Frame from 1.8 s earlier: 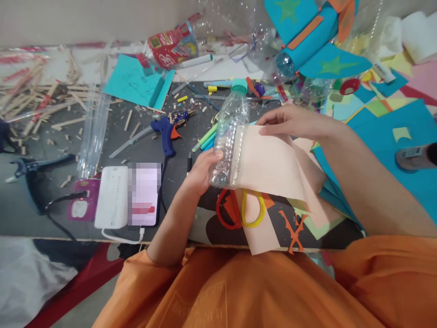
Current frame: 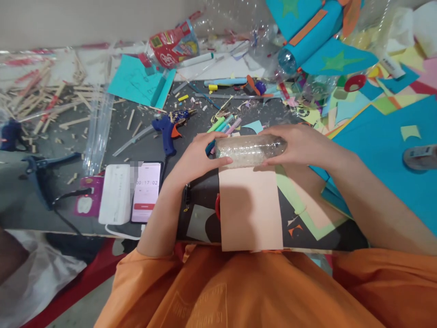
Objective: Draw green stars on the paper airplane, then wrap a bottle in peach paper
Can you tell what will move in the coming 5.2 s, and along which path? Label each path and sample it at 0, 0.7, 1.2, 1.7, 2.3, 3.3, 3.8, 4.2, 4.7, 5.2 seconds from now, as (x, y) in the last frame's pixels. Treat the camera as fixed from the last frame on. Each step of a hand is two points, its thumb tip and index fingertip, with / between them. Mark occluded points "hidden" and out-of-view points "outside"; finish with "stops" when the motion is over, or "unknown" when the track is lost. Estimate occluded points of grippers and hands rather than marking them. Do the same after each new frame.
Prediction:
clear plastic bottle with green cap: (251, 149) (254, 155) (252, 155) (251, 159) (250, 164) (250, 161) (249, 162) (252, 134) (217, 115) (229, 123)
peach paper sheet: (250, 200) (249, 200) (243, 198) (247, 196) (248, 191) (245, 178) (248, 178) (253, 153) (241, 132) (251, 139)
left hand: (232, 161)/(228, 139) (234, 166)/(231, 143) (230, 163)/(229, 143) (225, 144)/(221, 150) (233, 157)/(231, 148) (228, 174)/(228, 146) (237, 180)/(238, 165) (243, 161)/(240, 139) (217, 131)/(225, 133) (228, 138)/(233, 131)
right hand: (258, 165)/(255, 141) (267, 165)/(256, 138) (266, 164)/(258, 141) (265, 166)/(258, 145) (264, 169)/(262, 151) (264, 176)/(254, 153) (263, 172)/(248, 157) (264, 145)/(256, 111) (293, 136)/(289, 126) (264, 142)/(236, 138)

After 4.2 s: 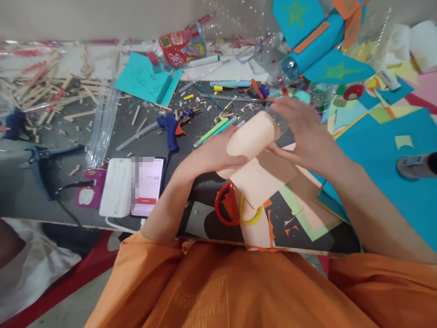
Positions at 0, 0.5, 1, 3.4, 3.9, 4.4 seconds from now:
clear plastic bottle with green cap: (254, 135) (221, 116) (232, 123) (253, 135) stops
peach paper sheet: (254, 153) (243, 132) (253, 140) (253, 140) (251, 140) (249, 142)
left hand: (244, 161)/(242, 139) (221, 130)/(228, 133) (231, 137)/(235, 132) (259, 155)/(253, 134) unknown
right hand: (265, 146)/(259, 113) (293, 140)/(289, 130) (265, 143)/(238, 139) (250, 176)/(260, 128) stops

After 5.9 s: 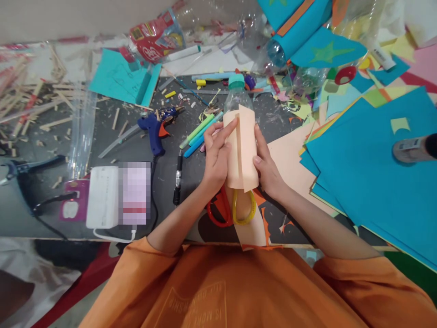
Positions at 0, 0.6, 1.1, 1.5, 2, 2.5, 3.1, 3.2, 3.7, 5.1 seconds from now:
clear plastic bottle with green cap: (239, 135) (248, 137) (236, 130) (258, 144) (259, 160) (258, 160) (263, 153) (263, 152) (267, 149) (278, 145)
peach paper sheet: (241, 149) (256, 148) (252, 130) (274, 133) (258, 145) (255, 145) (261, 137) (261, 136) (265, 133) (279, 129)
blue glue gun with orange trigger: (152, 127) (152, 127) (152, 127) (152, 127) (152, 127) (152, 127) (156, 123) (159, 123) (169, 113) (208, 156)
left hand: (232, 146)/(234, 124) (234, 139)/(227, 132) (228, 138)/(223, 129) (262, 164)/(245, 135) (263, 161)/(242, 141) (256, 153)/(244, 137) (170, 125)/(150, 140) (174, 123)/(155, 138) (169, 121)/(166, 125) (216, 165)/(208, 172)
right hand: (252, 158)/(251, 123) (270, 143)/(245, 142) (261, 149)/(253, 145) (288, 136)/(252, 130) (268, 142)/(247, 144) (262, 144)/(247, 142) (269, 135)/(258, 141) (271, 134)/(258, 140) (276, 131)/(261, 136) (289, 130)/(275, 131)

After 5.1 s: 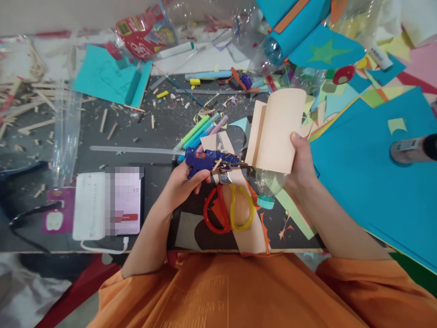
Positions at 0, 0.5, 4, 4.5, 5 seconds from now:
clear plastic bottle with green cap: (277, 148) (276, 147) hidden hidden (269, 166)
peach paper sheet: (278, 131) (277, 131) hidden hidden (262, 152)
blue glue gun with orange trigger: (203, 161) (204, 162) (192, 155) (187, 153) (181, 150)
left hand: (212, 170)/(204, 177) (211, 171)/(203, 172) (199, 164)/(198, 174) (199, 160)/(192, 169) (195, 153)/(187, 164)

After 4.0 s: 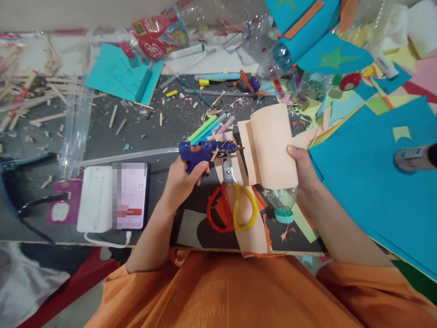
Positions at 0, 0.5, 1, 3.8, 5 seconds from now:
clear plastic bottle with green cap: hidden hidden (275, 166) hidden (280, 153)
peach paper sheet: hidden hidden (268, 152) hidden (282, 137)
blue glue gun with orange trigger: (199, 152) (195, 150) (189, 146) (209, 159) (164, 128)
left hand: (206, 161)/(203, 171) (205, 157)/(198, 167) (202, 151)/(193, 162) (212, 170)/(206, 175) (235, 163)/(237, 150)

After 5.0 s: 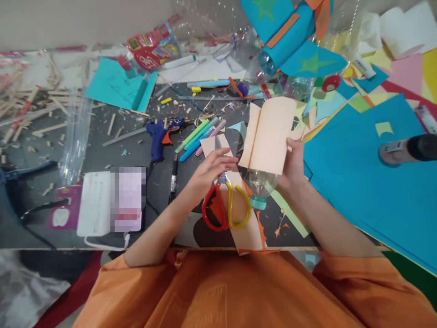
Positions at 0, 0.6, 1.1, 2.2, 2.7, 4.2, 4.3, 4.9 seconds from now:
clear plastic bottle with green cap: (268, 152) (261, 156) (255, 158) (262, 154) (259, 155) (251, 161) (251, 161) (249, 167)
peach paper sheet: (270, 137) (262, 141) (257, 145) (264, 139) (261, 141) (251, 148) (251, 148) (247, 152)
left hand: (227, 164)/(229, 152) (230, 171)/(231, 151) (228, 173)/(227, 151) (231, 178)/(245, 168) (230, 180)/(242, 158) (232, 189)/(242, 156) (233, 190)/(242, 158) (222, 178)/(233, 152)
right hand: (283, 136)/(266, 134) (275, 142)/(259, 141) (267, 148)/(254, 144) (274, 141)/(255, 141) (271, 144)/(254, 144) (261, 147)/(245, 148) (261, 146)/(245, 150) (258, 149)/(237, 152)

